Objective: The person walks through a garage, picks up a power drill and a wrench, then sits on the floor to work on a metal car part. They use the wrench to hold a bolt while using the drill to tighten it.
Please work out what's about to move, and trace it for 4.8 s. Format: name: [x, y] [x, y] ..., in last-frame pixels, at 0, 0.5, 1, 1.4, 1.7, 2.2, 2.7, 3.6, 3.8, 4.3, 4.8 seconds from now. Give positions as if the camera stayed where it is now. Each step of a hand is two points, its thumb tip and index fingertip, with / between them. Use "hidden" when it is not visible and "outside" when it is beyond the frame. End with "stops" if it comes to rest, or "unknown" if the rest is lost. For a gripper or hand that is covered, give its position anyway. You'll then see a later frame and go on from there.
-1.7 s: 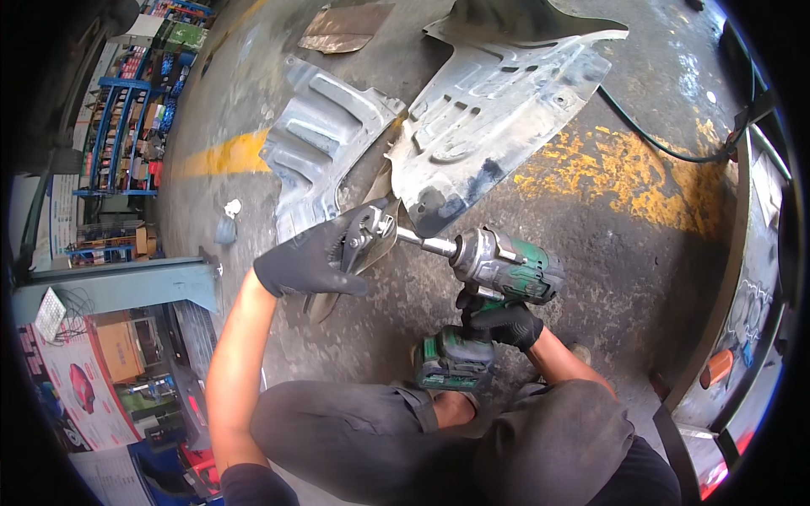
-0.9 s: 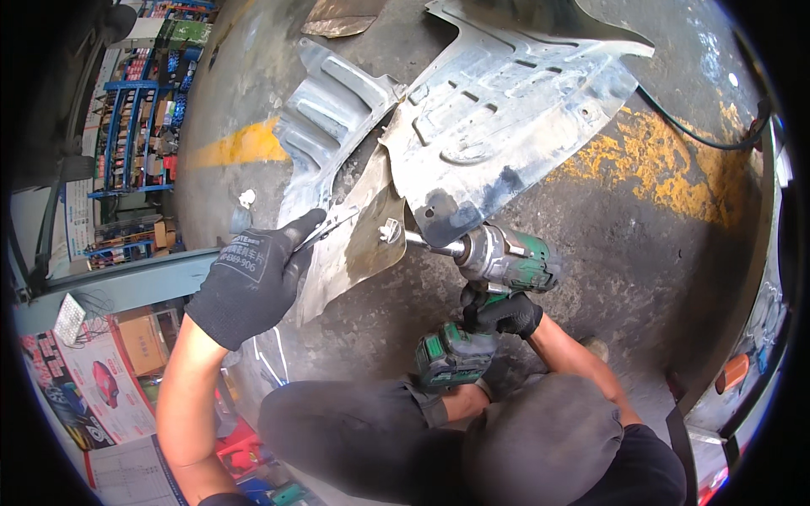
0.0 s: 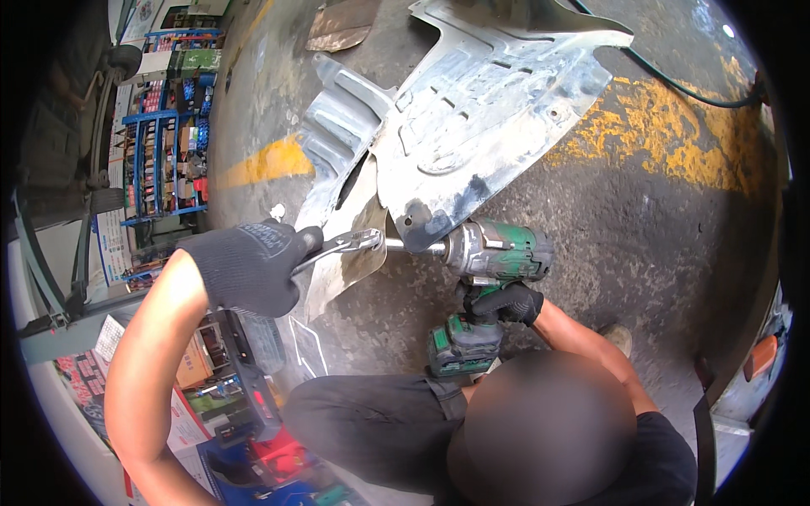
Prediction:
green cordless impact drill: [494, 259] [490, 258] [492, 256] [487, 263] [482, 265] [489, 239] [454, 83] [496, 305] [494, 297] [500, 297] [503, 303]
silver slip-joint pliers: [339, 245] [326, 249] [319, 243] [319, 250] [328, 235] [364, 237] [191, 233] [259, 254] [261, 257] [257, 261] [282, 241]
metal underbody shield assembly: [433, 145] [432, 152] [432, 154] [434, 167] [430, 169] [401, 144] [152, 104] [272, 120] [285, 130] [273, 139] [304, 126]
left hand: [275, 284]/[303, 247] [259, 290]/[300, 256] [238, 278]/[286, 250] [241, 284]/[285, 259] [291, 263]/[311, 232] [326, 271]/[318, 247] [191, 303]/[178, 262] [234, 303]/[240, 275] [246, 313]/[249, 306] [232, 306]/[232, 290] [280, 286]/[285, 272]
right hand: [477, 308]/[459, 284] [474, 308]/[455, 284] [475, 306]/[457, 283] [468, 312]/[451, 289] [465, 315]/[445, 291] [469, 295]/[451, 267] [438, 248]/[411, 189] [442, 412]/[428, 367] [439, 403]/[426, 360] [448, 394]/[444, 339] [458, 385]/[453, 322]

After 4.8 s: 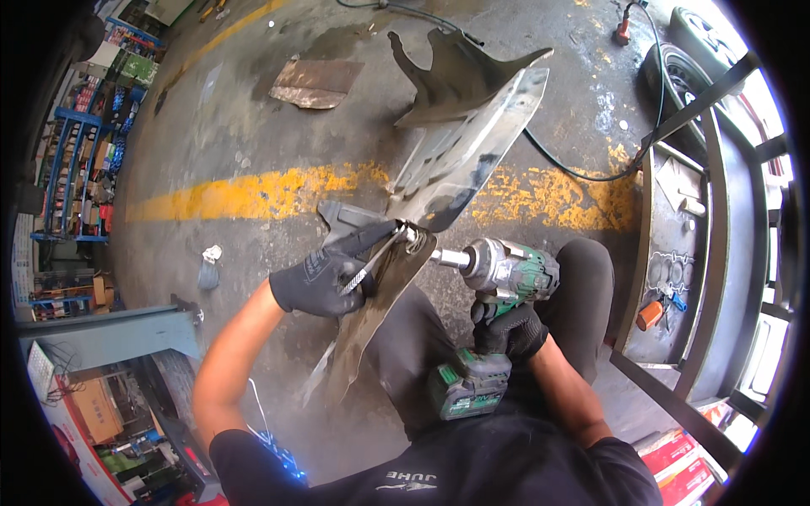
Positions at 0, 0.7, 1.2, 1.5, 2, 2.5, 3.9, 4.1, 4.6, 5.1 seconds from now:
green cordless impact drill: [509, 280] [509, 279] [507, 278] [508, 279] [507, 280] [501, 282] [505, 285] [501, 289] [497, 294] [492, 288]
silver slip-joint pliers: [375, 258] [390, 248] [340, 220] [353, 231] [356, 231] [352, 232] [353, 234] [352, 233] [346, 235] [346, 235]
left hand: [362, 293]/[381, 279] [360, 301]/[369, 302] [340, 282]/[348, 273] [309, 273]/[308, 265] [281, 253]/[295, 249] [284, 245]/[295, 247] [294, 222]/[355, 199] [296, 221]/[354, 199] [291, 224]/[347, 202] [288, 231]/[349, 196]
right hand: [495, 325]/[480, 299] [497, 330]/[478, 304] [495, 327]/[477, 304] [495, 325]/[477, 301] [494, 329]/[475, 306] [487, 331]/[469, 300] [488, 334]/[474, 314] [483, 333]/[471, 316] [483, 339]/[469, 324] [487, 337]/[466, 326]

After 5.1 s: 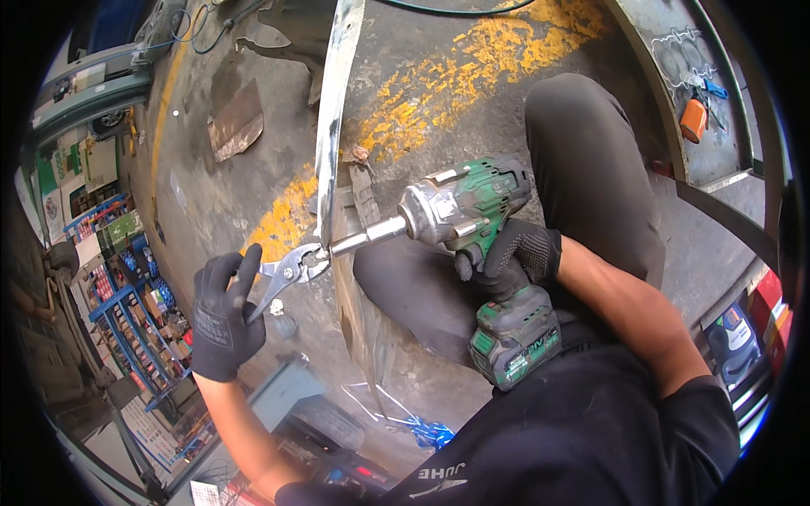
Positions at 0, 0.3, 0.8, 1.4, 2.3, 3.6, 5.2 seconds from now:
silver slip-joint pliers: [286, 272] [282, 284] [274, 269] [274, 270] [277, 264] [290, 249] [278, 284]
left hand: [245, 304]/[256, 247] [246, 322]/[255, 264] [237, 292]/[254, 234] [243, 282]/[259, 226] [258, 268]/[256, 249] [278, 264]/[266, 258] [287, 293]/[301, 282]
right hand: [495, 272]/[467, 270] [479, 268]/[460, 270] [482, 268]/[460, 269] [480, 266]/[461, 266] [475, 264]/[453, 261] [474, 266]/[454, 258] [477, 257]/[452, 253]

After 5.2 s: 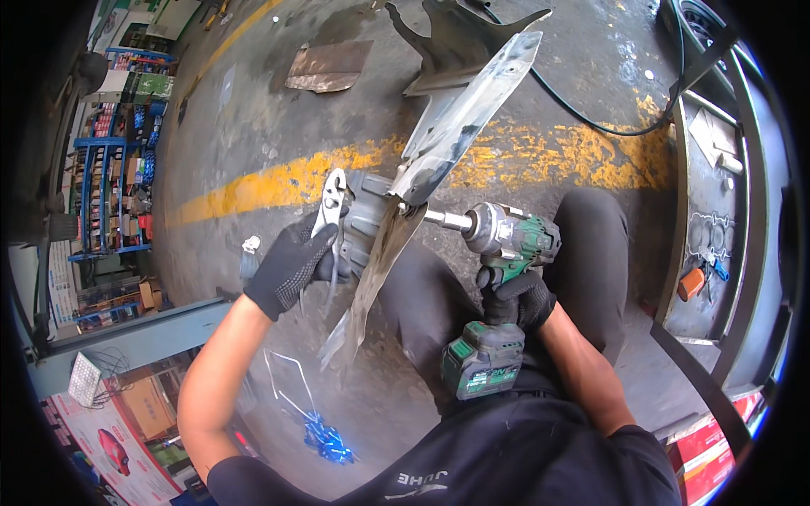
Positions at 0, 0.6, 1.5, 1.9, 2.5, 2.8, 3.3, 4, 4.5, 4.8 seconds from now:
silver slip-joint pliers: [329, 220] [326, 199] [354, 205] [360, 203] [357, 199] [360, 197] [361, 194] [356, 207] [351, 237] [351, 241]
metal underbody shield assembly: [433, 158] [433, 158] [433, 158] [433, 156] [430, 149] [438, 148] [440, 151] [432, 147] [436, 144] [439, 140]
left hand: [338, 232]/[347, 231] [298, 241]/[313, 210] [297, 234]/[335, 215] [309, 226]/[337, 203] [326, 214]/[331, 201] [328, 206]/[350, 177] [323, 195]/[349, 170] [347, 237]/[351, 218] [341, 280]/[337, 269] [343, 294]/[349, 284]
right hand: [502, 292]/[482, 280] [503, 293]/[483, 269] [501, 289]/[484, 267] [502, 288]/[487, 265] [503, 288]/[483, 267] [501, 287]/[484, 271] [505, 289]/[486, 272] [498, 284]/[476, 271] [495, 288]/[476, 259] [491, 288]/[473, 261]

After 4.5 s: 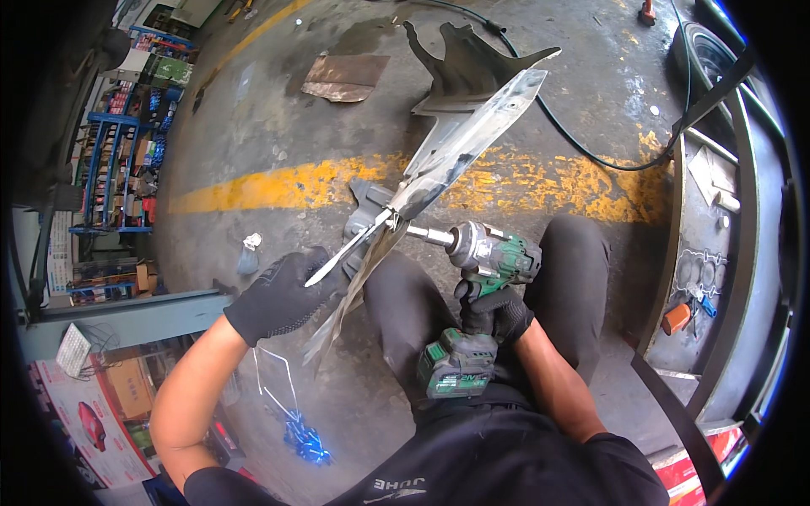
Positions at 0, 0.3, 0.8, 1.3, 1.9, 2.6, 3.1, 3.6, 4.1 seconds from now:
silver slip-joint pliers: [351, 247] [350, 250] [351, 259] [362, 265] [362, 257] [347, 255] [345, 273] [345, 265] [353, 266]
metal underbody shield assembly: [435, 171] [439, 169] [440, 168] [434, 174] [430, 172] [428, 171] [425, 170] [416, 185] [427, 171]
left hand: [337, 285]/[335, 274] [338, 298]/[344, 290] [336, 330]/[345, 299] [332, 344]/[342, 315] [336, 328]/[347, 276] [306, 325]/[315, 296] [331, 334]/[330, 308] [314, 331]/[325, 302] [334, 345]/[346, 295]
right hand: [479, 307]/[465, 278] [475, 307]/[462, 281] [469, 308]/[457, 279] [469, 306]/[455, 285] [468, 305]/[453, 284] [469, 303]/[454, 282] stops

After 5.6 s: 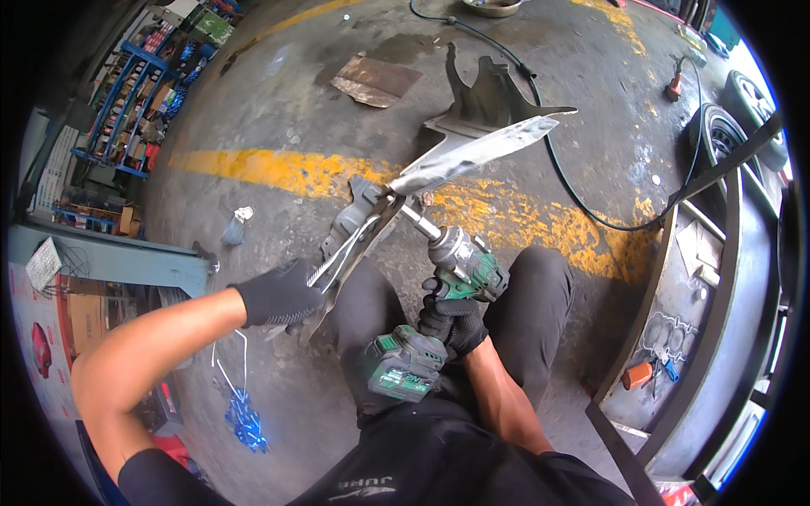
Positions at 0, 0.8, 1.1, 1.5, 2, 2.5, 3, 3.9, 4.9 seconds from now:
green cordless impact drill: [464, 269] [468, 269] [467, 269] [466, 269] [463, 269] [465, 268] [469, 267] [457, 264] [508, 299]
silver slip-joint pliers: [349, 244] [342, 248] [337, 240] [343, 235] [348, 243] [350, 242] [349, 241] [346, 233] [368, 240]
metal underbody shield assembly: [437, 167] [429, 167] [425, 169] [427, 171] [430, 172] [432, 172] [432, 171] [424, 156] [447, 168]
left hand: [326, 302]/[315, 298] [316, 286]/[327, 256] [316, 274]/[324, 246] [319, 282]/[336, 241] [313, 302]/[332, 257] [303, 299]/[327, 238] [315, 297]/[319, 243] [314, 275]/[315, 268] [332, 282]/[331, 254]
right hand: [445, 307]/[430, 287] [441, 305]/[432, 285] [439, 303]/[431, 284] [438, 303]/[429, 283] [435, 304]/[425, 286] [437, 304]/[428, 285] [441, 301]/[433, 284] [436, 300]/[416, 276] [472, 322]/[468, 301]

